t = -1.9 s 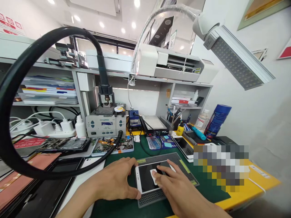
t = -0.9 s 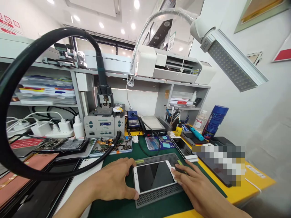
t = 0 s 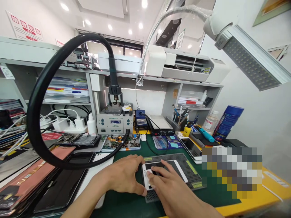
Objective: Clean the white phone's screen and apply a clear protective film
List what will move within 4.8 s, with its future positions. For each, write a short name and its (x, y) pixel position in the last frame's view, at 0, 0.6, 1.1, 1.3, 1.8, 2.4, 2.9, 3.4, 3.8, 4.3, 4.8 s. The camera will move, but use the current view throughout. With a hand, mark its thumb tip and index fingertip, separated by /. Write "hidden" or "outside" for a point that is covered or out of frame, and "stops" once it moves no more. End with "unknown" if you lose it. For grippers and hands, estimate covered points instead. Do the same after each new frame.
small white cleaning wipe: (150, 177) (147, 181) (169, 178) (178, 176) (185, 179) (174, 180) (151, 185) (146, 188) (156, 188) (185, 182) (185, 178)
right hand: (155, 189)/(145, 179) (150, 195)/(144, 188) (180, 190)/(167, 182) (188, 186)/(174, 177) (193, 188)/(181, 178) (184, 194)/(169, 182) (154, 193)/(150, 193) (146, 195)/(147, 197) (158, 197)/(158, 199) (194, 193)/(180, 184) (192, 187)/(180, 179)

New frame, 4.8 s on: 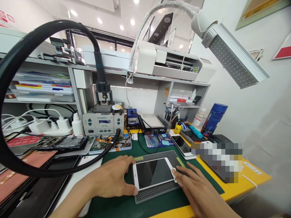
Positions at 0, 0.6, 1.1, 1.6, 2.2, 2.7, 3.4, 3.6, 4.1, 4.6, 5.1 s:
small white cleaning wipe: (175, 174) (167, 161) (159, 160) (135, 164) (134, 180) (135, 192) (162, 182) (174, 179) (174, 172) (168, 158) (177, 175)
left hand: (136, 193)/(135, 169) (136, 193)/(134, 171) (137, 194)/(134, 169) (136, 196)/(131, 170) (130, 196)/(130, 173) (124, 191)/(129, 174) (126, 186)/(134, 168) (127, 185)/(134, 168) (133, 190)/(134, 168) (132, 192)/(135, 169) (137, 192)/(134, 170)
right hand: (182, 183)/(171, 176) (173, 167)/(165, 164) (164, 166)/(156, 162) (141, 173)/(133, 171) (141, 189)/(129, 182) (139, 201)/(135, 199) (169, 197)/(160, 189) (185, 191)/(172, 180) (182, 183)/(170, 174) (174, 165)/(165, 161) (183, 182)/(173, 178)

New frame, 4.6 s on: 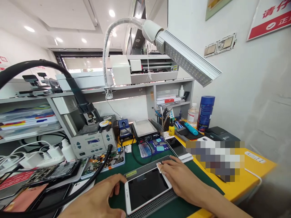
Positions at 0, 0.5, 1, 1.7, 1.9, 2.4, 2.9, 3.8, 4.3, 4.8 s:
small white cleaning wipe: (160, 167) (169, 185) (165, 177) (148, 175) (135, 182) (124, 194) (151, 177) (139, 188) (126, 200) (151, 184)
left hand: (120, 217)/(125, 188) (125, 216)/(124, 189) outside/(124, 189) outside/(124, 190) outside/(123, 187) outside/(126, 184) outside/(125, 187) outside/(124, 188) stops
right hand: (167, 174)/(157, 171) (176, 193)/(165, 189) (170, 183)/(163, 183) (153, 181)/(146, 181) (140, 189)/(136, 192) (130, 204)/(123, 202) (157, 183)/(151, 183) (145, 197)/(138, 197) (129, 217)/(122, 202) (159, 193)/(149, 188)

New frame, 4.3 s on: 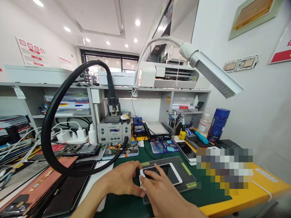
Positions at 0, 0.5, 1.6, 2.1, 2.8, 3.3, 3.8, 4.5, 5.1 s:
small white cleaning wipe: (142, 182) (164, 174) (152, 180) (143, 186) (173, 176) (178, 177) (156, 181) (146, 192) (176, 184)
left hand: (143, 197)/(141, 174) (143, 196)/(141, 172) (143, 197)/(141, 173) (142, 197)/(141, 173) (143, 197)/(141, 172) (143, 197)/(142, 171) (142, 196)/(141, 172) (137, 191)/(141, 171) (138, 191)/(141, 171)
right hand: (145, 195)/(139, 183) (171, 183)/(161, 178) (158, 190)/(149, 186) (146, 202)/(139, 190) (180, 183)/(170, 177) (184, 186)/(175, 180) (162, 190)/(152, 184) (147, 201)/(143, 193) (186, 195)/(172, 187)

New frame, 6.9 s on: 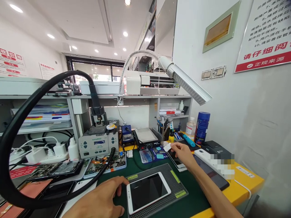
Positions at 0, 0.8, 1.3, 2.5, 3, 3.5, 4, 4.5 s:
small white cleaning wipe: (167, 147) (167, 166) stops
clear protective film: hidden hidden (173, 154) (157, 136) (157, 134) (160, 136) (164, 135) (161, 134)
left hand: (119, 212)/(127, 187) (119, 210)/(128, 186) (120, 207)/(127, 186) (122, 168)/(118, 177) stops
right hand: (169, 145)/(168, 145) (167, 158)/(167, 164) (172, 147)/(171, 150) (164, 137)/(165, 134) (161, 139)/(162, 136) (165, 138)/(166, 135) (171, 139)/(171, 144) (173, 141)/(172, 144)

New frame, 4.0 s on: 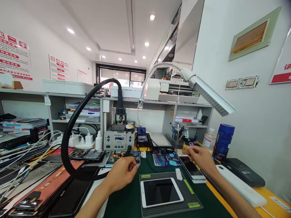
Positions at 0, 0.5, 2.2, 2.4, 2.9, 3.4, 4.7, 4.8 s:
clear protective film: (179, 142) (176, 140) hidden (171, 141) stops

